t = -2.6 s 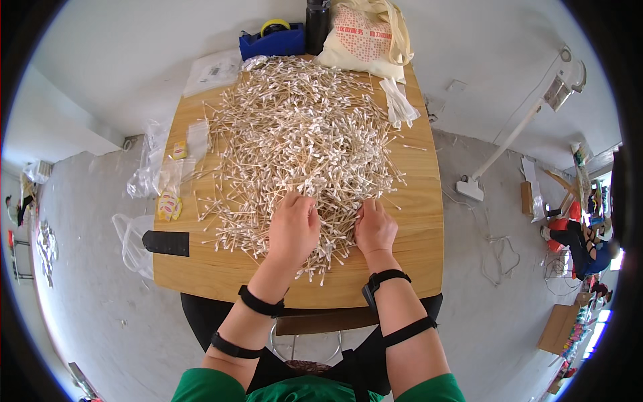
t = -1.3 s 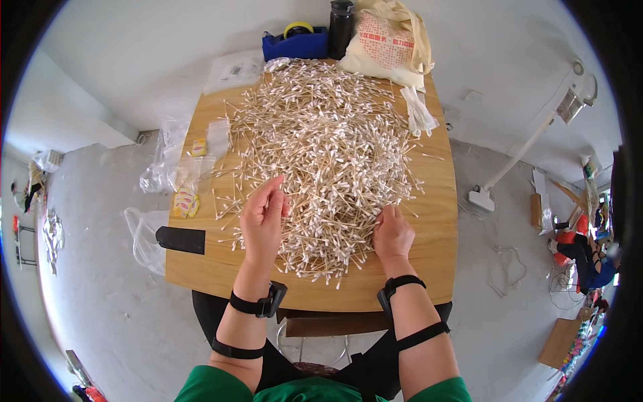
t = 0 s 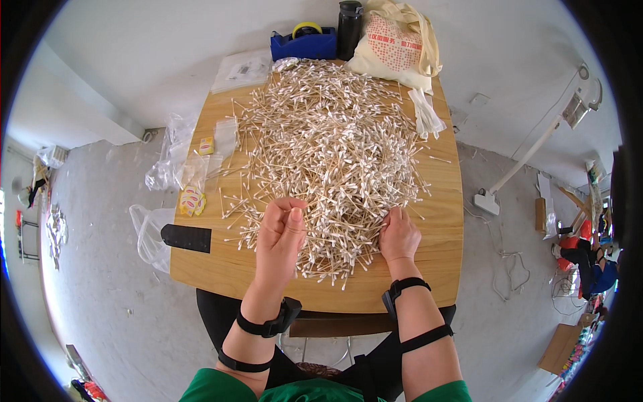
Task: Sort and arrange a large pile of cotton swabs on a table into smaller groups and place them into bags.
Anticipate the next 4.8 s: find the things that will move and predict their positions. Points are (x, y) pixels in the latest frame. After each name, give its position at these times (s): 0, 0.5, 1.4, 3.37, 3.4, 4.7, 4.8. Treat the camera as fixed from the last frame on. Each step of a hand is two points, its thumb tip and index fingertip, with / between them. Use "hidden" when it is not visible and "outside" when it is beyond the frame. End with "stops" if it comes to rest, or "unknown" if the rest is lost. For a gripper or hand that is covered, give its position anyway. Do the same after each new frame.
left hand: (296, 209)/(310, 213) (342, 339)/(333, 342) (329, 255)/(336, 248) (254, 182)/(244, 174) (253, 184)/(243, 175) (266, 183)/(270, 181) (261, 187)/(266, 184)

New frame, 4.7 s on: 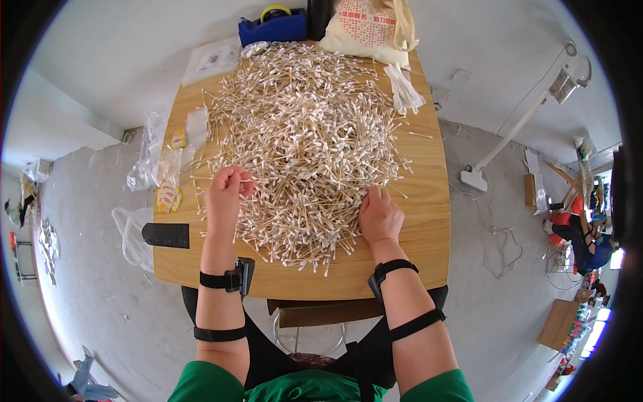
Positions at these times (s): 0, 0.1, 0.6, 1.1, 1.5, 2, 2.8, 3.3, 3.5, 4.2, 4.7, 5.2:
left hand: (238, 172)/(242, 169) (233, 176)/(238, 172) (332, 199)/(332, 196) (351, 211)/(343, 197) (348, 201)/(346, 192) (312, 153)/(303, 147) (302, 244)/(293, 224) (315, 226)/(315, 201) (308, 204)/(307, 183) (249, 153)/(246, 127) (285, 229)/(275, 228) (254, 226)/(251, 227)

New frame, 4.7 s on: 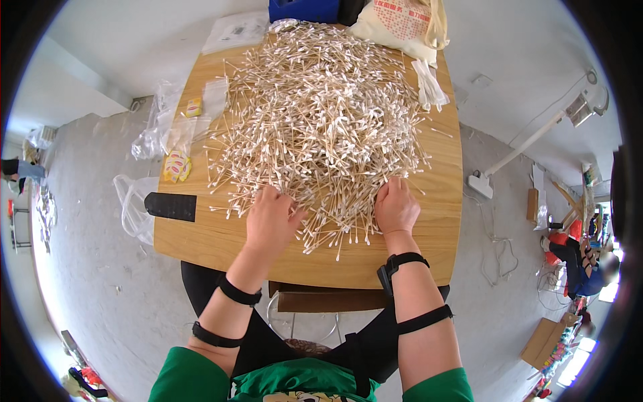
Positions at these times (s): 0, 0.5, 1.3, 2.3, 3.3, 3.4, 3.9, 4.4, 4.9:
left hand: (297, 211)/(287, 208) (265, 204)/(262, 204) (302, 225)/(308, 216) (203, 172)/(208, 165) (223, 205)/(228, 202) (223, 204)/(228, 200) (221, 208)/(221, 205) (220, 216)/(212, 210) (249, 179)/(242, 177)
right hand: (387, 184)/(389, 187) (387, 183)/(389, 186) (387, 184)/(389, 187) (456, 188)/(455, 193) (435, 222)/(433, 228) (426, 225)/(424, 230) (407, 230)/(404, 238) (392, 233)/(390, 239) (305, 274)/(299, 265)

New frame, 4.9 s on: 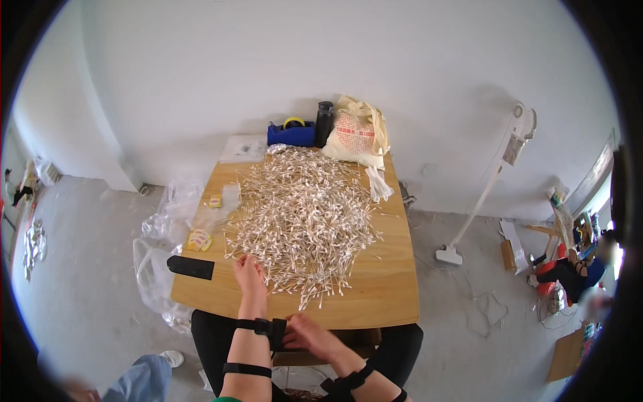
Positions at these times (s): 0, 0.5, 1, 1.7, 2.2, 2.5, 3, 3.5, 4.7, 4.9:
small stack of yellow labels: (215, 202) (215, 202) (215, 202) (215, 202) (215, 202) (215, 202) (207, 200) hidden (250, 158) (250, 158)
crinkled clear plastic bags: (206, 220) (206, 220) (206, 220) (204, 218) (226, 214) (221, 212) (221, 203) stops
fanned yellow and pink labels: (199, 240) (199, 240) (199, 240) (200, 241) (213, 247) (213, 247) (213, 247) (213, 247) (208, 242) (216, 244)
left hand: (252, 256)/(246, 255) (259, 265)/(251, 260) (270, 262)/(269, 256) (213, 224)/(197, 217) (250, 221)/(230, 218) (242, 220)/(229, 214) (223, 205)/(215, 204) (228, 157)/(213, 158) (222, 235)/(213, 225) (240, 236)/(233, 225)
right hand: (294, 317)/(289, 316) (272, 339)/(273, 336) (271, 344)/(276, 341) (376, 284)/(376, 285) (376, 283)/(377, 283) (378, 282)/(380, 282) (374, 285)/(375, 286) (373, 291)/(373, 291) (370, 283)/(371, 283) (370, 282)/(371, 282)

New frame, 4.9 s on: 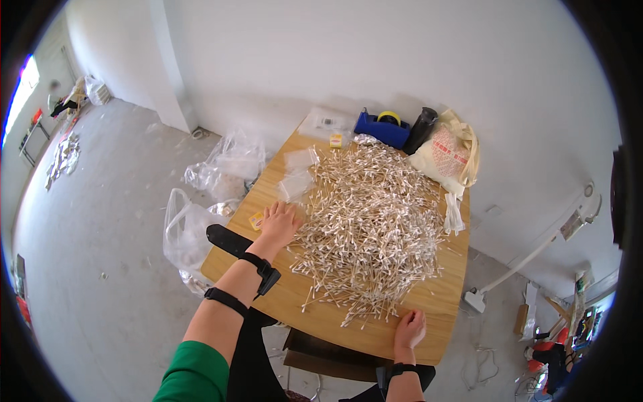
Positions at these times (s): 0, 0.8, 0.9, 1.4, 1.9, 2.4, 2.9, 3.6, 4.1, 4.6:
crinkled clear plastic bags: (295, 185) (302, 178) (300, 175) stops
left hand: (299, 222)/(294, 207) (283, 196)/(289, 188) (284, 193)/(287, 190) (284, 178)/(283, 178) (290, 193)/(285, 185) (329, 209)/(319, 201) (377, 215)/(366, 201) (361, 280)/(361, 268) (369, 277)/(377, 256) (348, 251)/(345, 236)
right hand: (411, 313)/(411, 313) (409, 315)/(409, 316) (408, 315)/(409, 316) (409, 316)/(410, 316) (409, 316)/(410, 315) (410, 313)/(411, 313) (412, 311)/(413, 311) (427, 300)/(428, 297) (389, 263)/(404, 233) (404, 246)/(406, 230)

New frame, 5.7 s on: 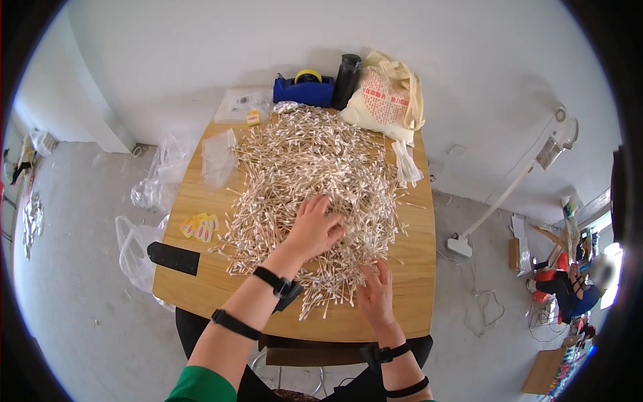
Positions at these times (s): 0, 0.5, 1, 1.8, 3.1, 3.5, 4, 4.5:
pile of cotton swabs: (313, 198) (316, 200) (312, 202) (312, 204) (316, 206) (314, 204) (318, 207) (324, 208)
left hand: (341, 225)/(334, 212) (298, 276)/(299, 265) (322, 287)/(327, 276) (313, 279)/(315, 261) (335, 282)/(335, 273) (353, 281)/(357, 265) (344, 252)/(343, 250) (327, 238)/(324, 239)
right hand: (366, 286)/(361, 268) (366, 283)/(363, 271) (355, 284)/(351, 271) (394, 273)/(394, 271) (396, 262)/(397, 269) stops

